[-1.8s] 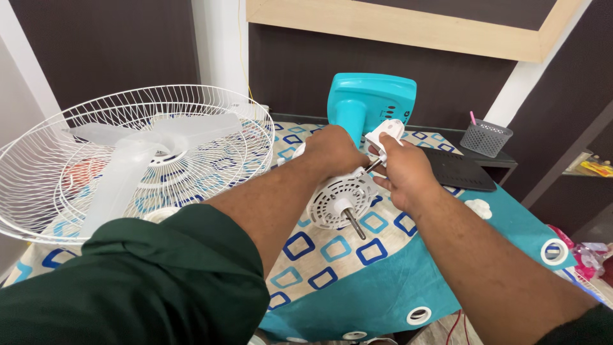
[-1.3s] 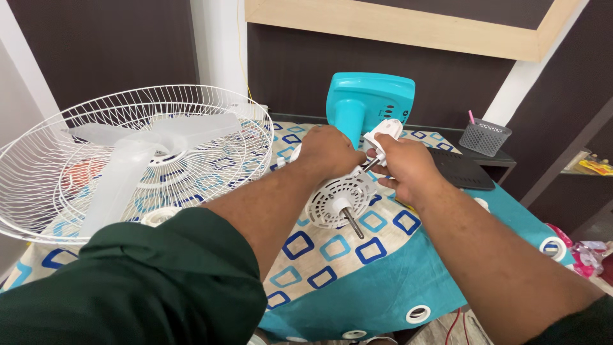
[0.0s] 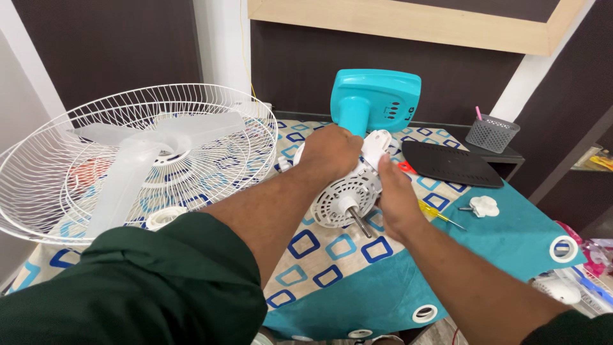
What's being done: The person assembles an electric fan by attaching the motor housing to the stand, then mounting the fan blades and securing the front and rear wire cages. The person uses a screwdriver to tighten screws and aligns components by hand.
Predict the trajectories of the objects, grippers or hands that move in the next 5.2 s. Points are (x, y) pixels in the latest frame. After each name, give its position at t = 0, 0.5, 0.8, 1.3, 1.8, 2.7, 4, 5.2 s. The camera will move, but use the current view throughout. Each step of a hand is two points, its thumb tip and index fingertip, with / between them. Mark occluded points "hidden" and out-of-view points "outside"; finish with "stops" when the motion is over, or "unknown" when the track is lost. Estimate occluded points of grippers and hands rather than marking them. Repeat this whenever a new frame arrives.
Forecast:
white fan motor housing: (343, 190) (341, 190) (341, 191) (344, 189) (348, 184) (331, 166) (317, 169) (307, 157)
white neck bracket with metal pin: (375, 148) (375, 146) (375, 148) (384, 152) (382, 157) (376, 150) (351, 165) hidden
left hand: (356, 142)/(350, 152) (368, 147)/(361, 140) (373, 151)/(353, 149) (375, 154)/(372, 149) (349, 137)/(337, 125) (344, 158)/(361, 191) (325, 208)/(328, 220) (370, 184)/(369, 169)
right hand: (386, 159)/(365, 160) (386, 170)/(368, 171) (386, 169)/(366, 169) (395, 166)/(373, 157) (388, 168)/(367, 166) (382, 158)/(363, 160) (364, 170)/(359, 194) (360, 134)/(361, 147)

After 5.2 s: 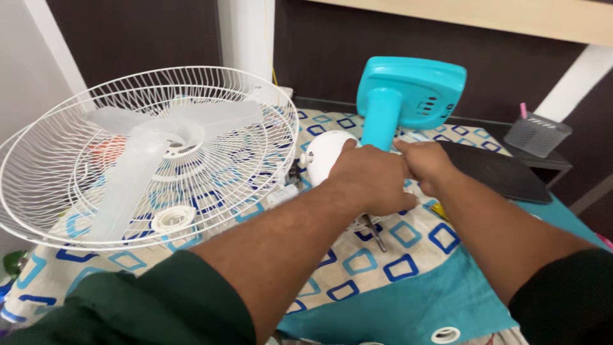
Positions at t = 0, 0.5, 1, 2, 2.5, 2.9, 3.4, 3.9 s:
white fan motor housing: (337, 168) (340, 168) (344, 184) (369, 194) (367, 197) (371, 198) (369, 200) (367, 204)
white neck bracket with metal pin: hidden hidden (408, 195) (422, 203) (426, 200) (433, 198) (422, 191) (416, 198)
teal fan stand: (406, 96) (396, 81) (556, 92) outside outside outside (605, 147) (573, 124)
left hand: (410, 206)/(408, 185) (412, 206)/(394, 181) (402, 211)/(392, 177) (423, 181)/(419, 154) (432, 184)/(409, 179) (426, 194)/(415, 187) (431, 173)/(412, 184) (432, 197)/(410, 188)
right hand: (395, 140)/(395, 154) (383, 134)/(383, 142) (471, 144)/(470, 145) (484, 165)/(484, 171) (464, 172)/(464, 180) (463, 167)/(460, 175) (457, 159)/(454, 162) (460, 155)/(449, 155)

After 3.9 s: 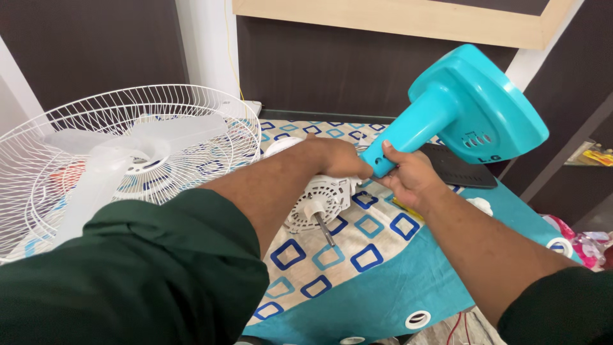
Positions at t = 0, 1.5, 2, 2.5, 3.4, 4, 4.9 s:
teal fan stand: (462, 110) (466, 109) (464, 116) (461, 124) (463, 133) (462, 139) (464, 139)
small metal bolt: hidden hidden hidden hidden hidden (376, 218) (375, 195)
left hand: (364, 179)/(349, 175) (360, 182)/(340, 169) (368, 176)/(341, 162) (368, 173)/(342, 159) (363, 177)/(336, 154) (365, 177)/(341, 157) (365, 177)/(340, 163)
right hand: (387, 142)/(381, 144) (368, 137)/(370, 142) (369, 136)/(366, 141) (386, 135)/(374, 146) (457, 217)/(453, 204) (364, 223)/(366, 207) (377, 201)/(371, 188)

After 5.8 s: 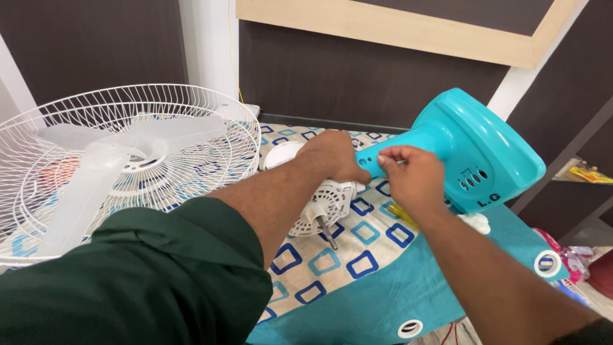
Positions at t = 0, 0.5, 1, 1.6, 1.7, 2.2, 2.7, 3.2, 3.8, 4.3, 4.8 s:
white fan motor housing: (314, 196) (314, 195) (313, 195) (312, 201) (311, 199) (302, 185) stops
white neck bracket with metal pin: (355, 188) (355, 187) (356, 188) (355, 193) (354, 190) (345, 176) stops
teal fan stand: (466, 150) (466, 149) (466, 150) (466, 158) (466, 155) (447, 156) stops
white wire fan cage with blades: (125, 158) (125, 158) (125, 158) (125, 158) (125, 158) (125, 158) (125, 158) (125, 158) (126, 142) (137, 137) (127, 147)
left hand: (364, 183)/(340, 165) (367, 186)/(340, 163) (367, 186)/(343, 165) (365, 187)/(342, 171) (363, 185)/(339, 169) (329, 75)/(329, 93) (211, 122)/(221, 135) (72, 234)/(119, 266) (54, 191)/(71, 185) (79, 191)/(94, 185) (61, 201)/(76, 217)
right hand: (381, 160)/(382, 155) (364, 161)/(366, 158) (372, 154)/(372, 149) (387, 168)/(356, 172) (384, 170)/(354, 172) (379, 175)/(353, 172) (378, 165)/(358, 169) (384, 160)/(358, 165) (386, 161)/(356, 166) (391, 164)/(357, 171) (393, 168)/(357, 174)

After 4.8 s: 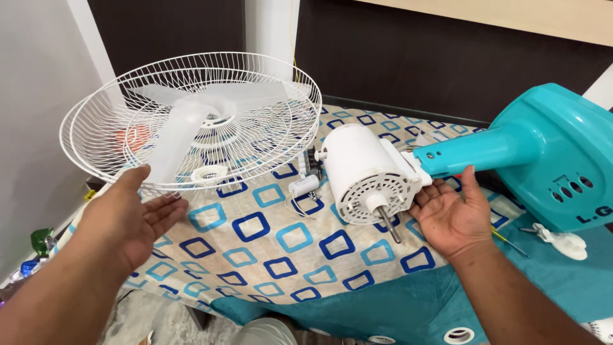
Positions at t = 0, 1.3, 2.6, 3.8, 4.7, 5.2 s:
white fan motor housing: (366, 174) (366, 174) (370, 181) (373, 184) (373, 184) (373, 190)
white neck bracket with metal pin: (416, 170) (416, 170) (423, 181) (422, 169) (422, 169) (416, 180)
teal fan stand: (538, 153) (538, 153) (526, 153) (547, 152) stops
small metal bolt: hidden hidden hidden hidden (480, 171) (419, 190)
left hand: (142, 169)/(152, 186) (321, 202)/(314, 215) (359, 180)/(338, 196) (378, 141)/(370, 139) (478, 165)/(475, 158) (414, 162)/(424, 150)
right hand: (472, 163)/(422, 167) (501, 199)/(489, 203) (485, 152)/(427, 154) (551, 164)/(505, 180) (478, 175)/(462, 174) (431, 191)/(421, 189)

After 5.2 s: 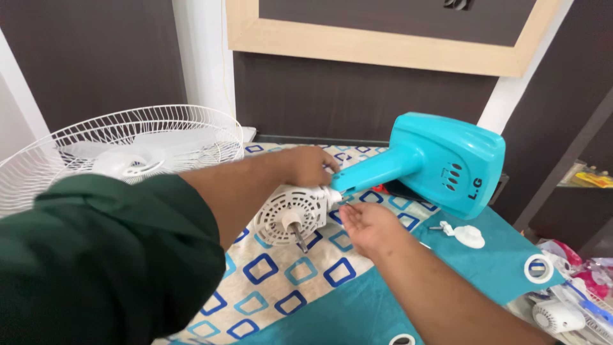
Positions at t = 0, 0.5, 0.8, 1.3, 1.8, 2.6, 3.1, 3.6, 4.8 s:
white fan motor housing: (290, 211) (296, 207) (296, 206) (296, 204) (291, 209) (293, 208) (268, 203) stops
left hand: (328, 181)/(338, 169) (335, 180)/(338, 176) (333, 182)/(336, 179) (334, 180)/(337, 177) (332, 184)/(337, 177) (331, 184)/(333, 165) (294, 125)/(294, 112) (321, 195)/(328, 206) (354, 188)/(360, 189)
right hand: (359, 205)/(351, 205) (354, 194)/(344, 190) (351, 194)/(344, 191) (351, 194)/(341, 191) (373, 183)/(340, 192) (352, 172)/(343, 185) (354, 172)/(344, 186) stops

